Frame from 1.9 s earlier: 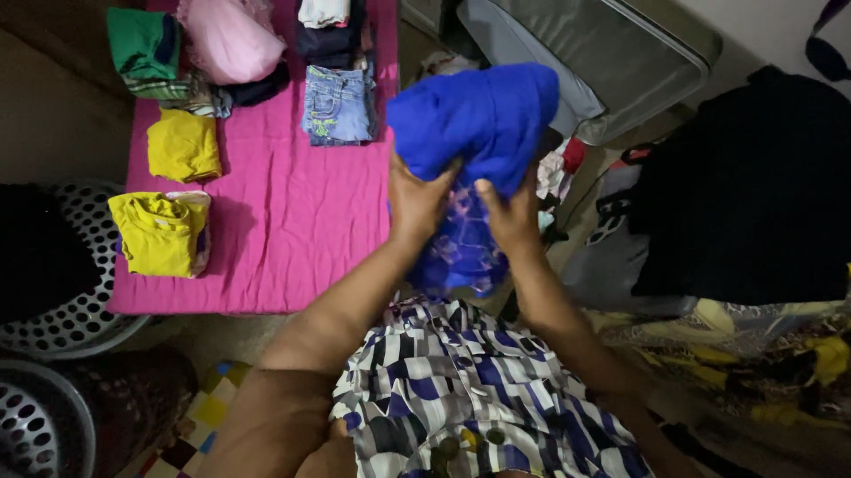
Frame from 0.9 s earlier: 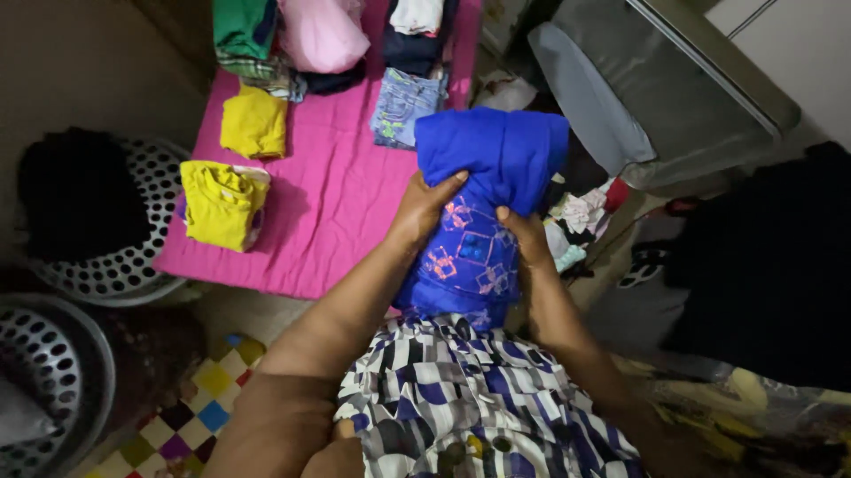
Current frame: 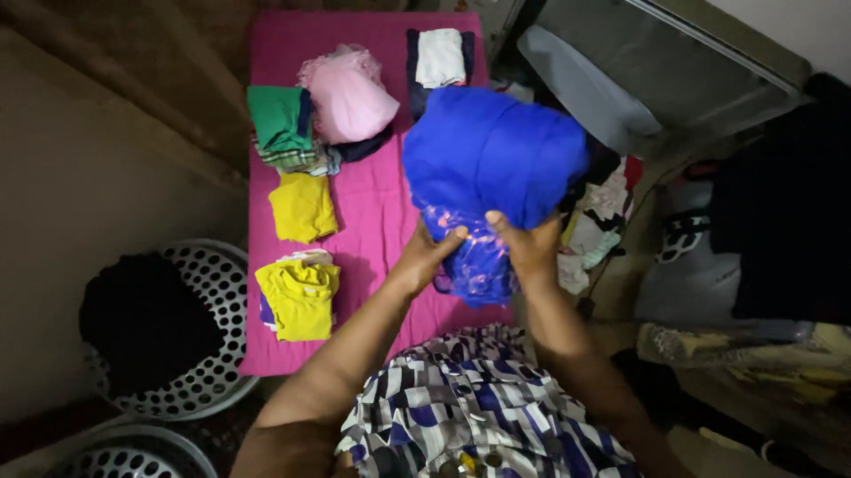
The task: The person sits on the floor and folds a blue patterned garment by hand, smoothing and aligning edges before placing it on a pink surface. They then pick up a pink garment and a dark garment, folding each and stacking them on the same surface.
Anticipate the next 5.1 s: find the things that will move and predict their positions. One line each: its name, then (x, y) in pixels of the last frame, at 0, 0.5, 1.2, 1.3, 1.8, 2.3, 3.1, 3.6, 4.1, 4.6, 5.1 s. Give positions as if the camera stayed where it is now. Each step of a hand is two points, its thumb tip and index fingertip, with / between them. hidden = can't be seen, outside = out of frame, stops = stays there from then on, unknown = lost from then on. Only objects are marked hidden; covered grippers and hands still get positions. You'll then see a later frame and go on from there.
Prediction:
blue patterned garment: (489, 179) (515, 209) (534, 211) (550, 207) (502, 184) (441, 211) (309, 86) (281, 82) (301, 88) (286, 74) (292, 92)
left hand: (465, 231)/(444, 203) (488, 232)/(485, 215) (489, 231)/(483, 218) (495, 234)/(465, 212) (521, 226)/(499, 204) (430, 229)/(427, 215) (279, 97)/(267, 74) (284, 110)/(248, 79) (299, 115)/(280, 99) (299, 123)/(278, 107) (305, 168)/(304, 171)
right hand: (493, 211)/(510, 186) (533, 221)/(531, 200) (555, 238)/(546, 217) (568, 234)/(560, 213) (506, 255)/(522, 228) (494, 231)/(525, 179) (328, 105)/(334, 72) (314, 105)/(318, 84) (337, 119)/(339, 110) (301, 77)/(318, 41) (306, 75)/(309, 58)

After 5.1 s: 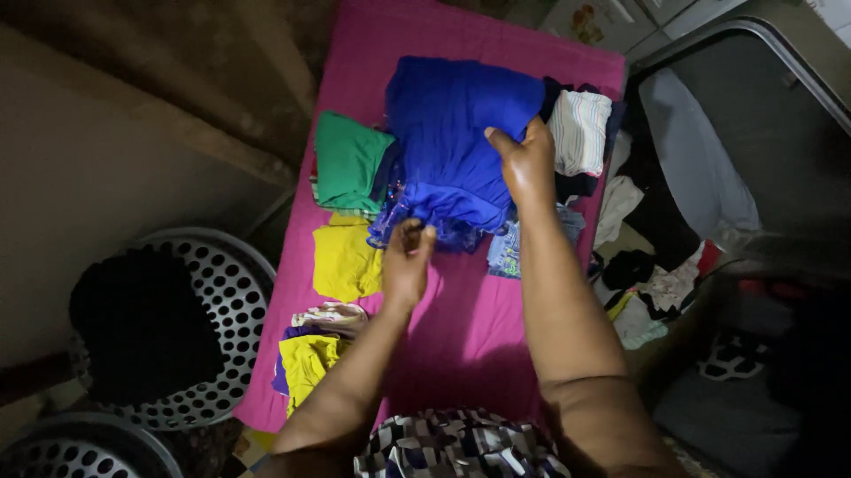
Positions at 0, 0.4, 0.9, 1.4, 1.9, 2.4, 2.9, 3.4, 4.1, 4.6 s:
blue patterned garment: (456, 143) (445, 141) (447, 138) (450, 146) (480, 170) (528, 282) (462, 280) (449, 285) (448, 293) (437, 273)
left hand: (431, 232)/(420, 225) (423, 190)/(427, 186) (426, 187)/(428, 186) (423, 197)/(420, 199) (433, 243)/(420, 218) (467, 284)/(457, 253) (430, 284)/(442, 276) (421, 286)/(433, 270) (387, 297)/(411, 275) (450, 301)/(391, 276)
right hand: (486, 130)/(497, 106) (476, 145)/(487, 110) (471, 149)/(487, 116) (472, 147)/(485, 115) (516, 191)/(526, 161) (571, 275)/(566, 233) (504, 310)/(512, 279) (489, 316)/(504, 267) (498, 324)/(493, 293) (450, 297)/(474, 255)

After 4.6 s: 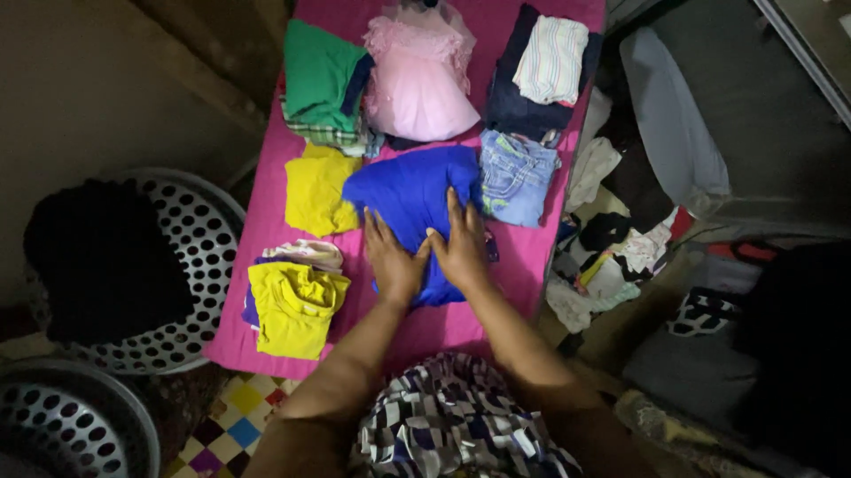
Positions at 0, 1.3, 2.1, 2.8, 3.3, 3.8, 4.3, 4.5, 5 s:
blue patterned garment: (418, 206) (422, 216) (434, 235) (403, 200) stops
pink frilly garment: (420, 74) (413, 86) (464, 117) (455, 250) (467, 263) (477, 257) (466, 249) (469, 250) (479, 260)
dark navy garment: (403, 142) (403, 142) (403, 142) (403, 142) (403, 142) (403, 142) (444, 91) (445, 89) (475, 102)
left hand: (430, 239)/(371, 209) (431, 240)/(377, 205) (431, 244)/(376, 207) (405, 247)/(395, 224) (468, 259)/(417, 222) (466, 254)/(413, 220) (463, 249)/(406, 215) (463, 249)/(404, 215) (464, 255)/(404, 222)
right hand: (430, 232)/(455, 188) (409, 106)/(455, 59) (498, 146)/(506, 118) (490, 257)/(488, 232) (474, 267)/(482, 239) (488, 171)/(500, 150) (449, 111)/(480, 96) (450, 111)/(458, 98) (506, 114)/(515, 82)

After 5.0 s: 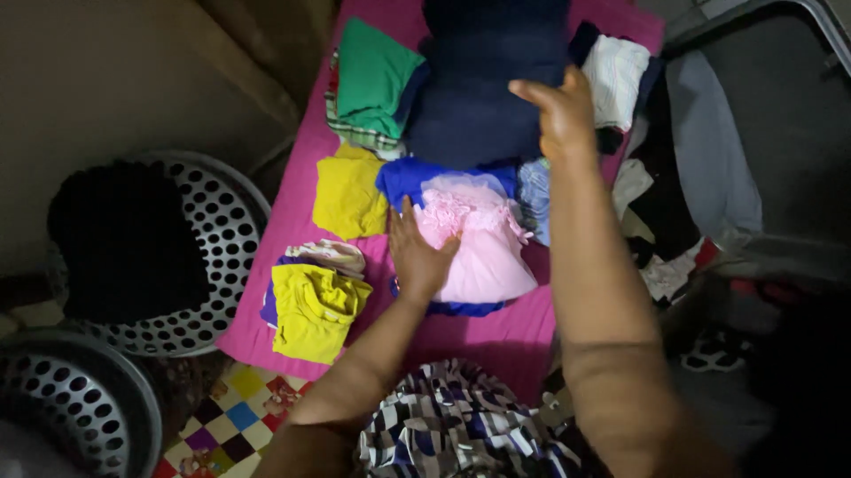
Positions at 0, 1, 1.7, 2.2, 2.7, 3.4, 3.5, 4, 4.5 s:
blue patterned garment: (406, 181) (406, 181) (401, 177) (444, 18) (450, 140) outside stops
pink frilly garment: (473, 242) (411, 209) (426, 219) (476, 111) (472, 57) (439, 32) (424, 50) stops
dark navy garment: (485, 77) (493, 272) (493, 244) (581, 135) (548, 53) (508, 23) (508, 10) (518, 14) (463, 24)
left hand: (460, 237)/(402, 197) (430, 234)/(387, 209) (430, 220)/(427, 209) (479, 109)/(475, 80) (478, 16)/(468, 13) (452, 43)/(417, 25) (471, 48)/(427, 16) (435, 65)/(431, 43) (415, 76)/(410, 73)
right hand: (515, 92)/(528, 61) (498, 284)/(504, 257) (503, 269)/(499, 248) (558, 202)/(572, 159) (552, 91)/(547, 78) (500, 71)/(523, 49) (502, 71)/(525, 50) (528, 34)/outside (488, 58)/(503, 32)

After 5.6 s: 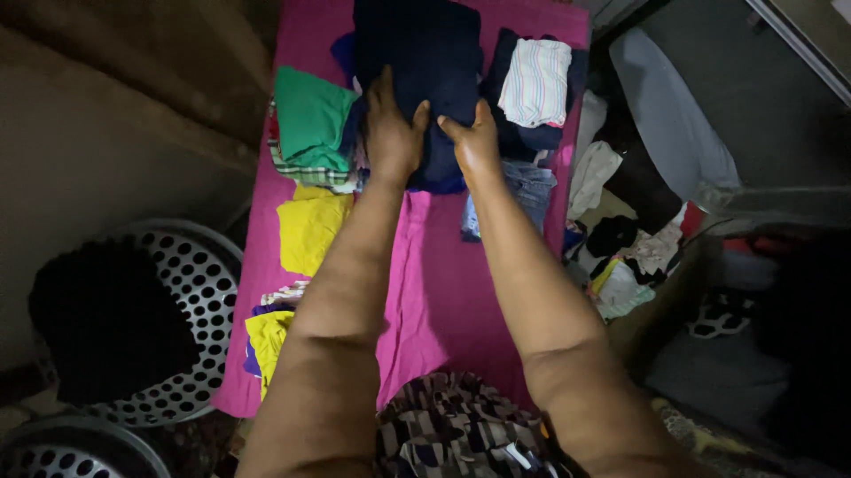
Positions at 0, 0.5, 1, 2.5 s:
dark navy garment: (422, 77) (396, 132) stops
left hand: (426, 107)/(383, 65) (433, 153)/(375, 116) (536, 352)/(524, 304) (596, 421)/(581, 390)
right hand: (440, 120)/(455, 92) (460, 221)/(491, 174) (525, 359)/(527, 331) (632, 407)/(621, 388)

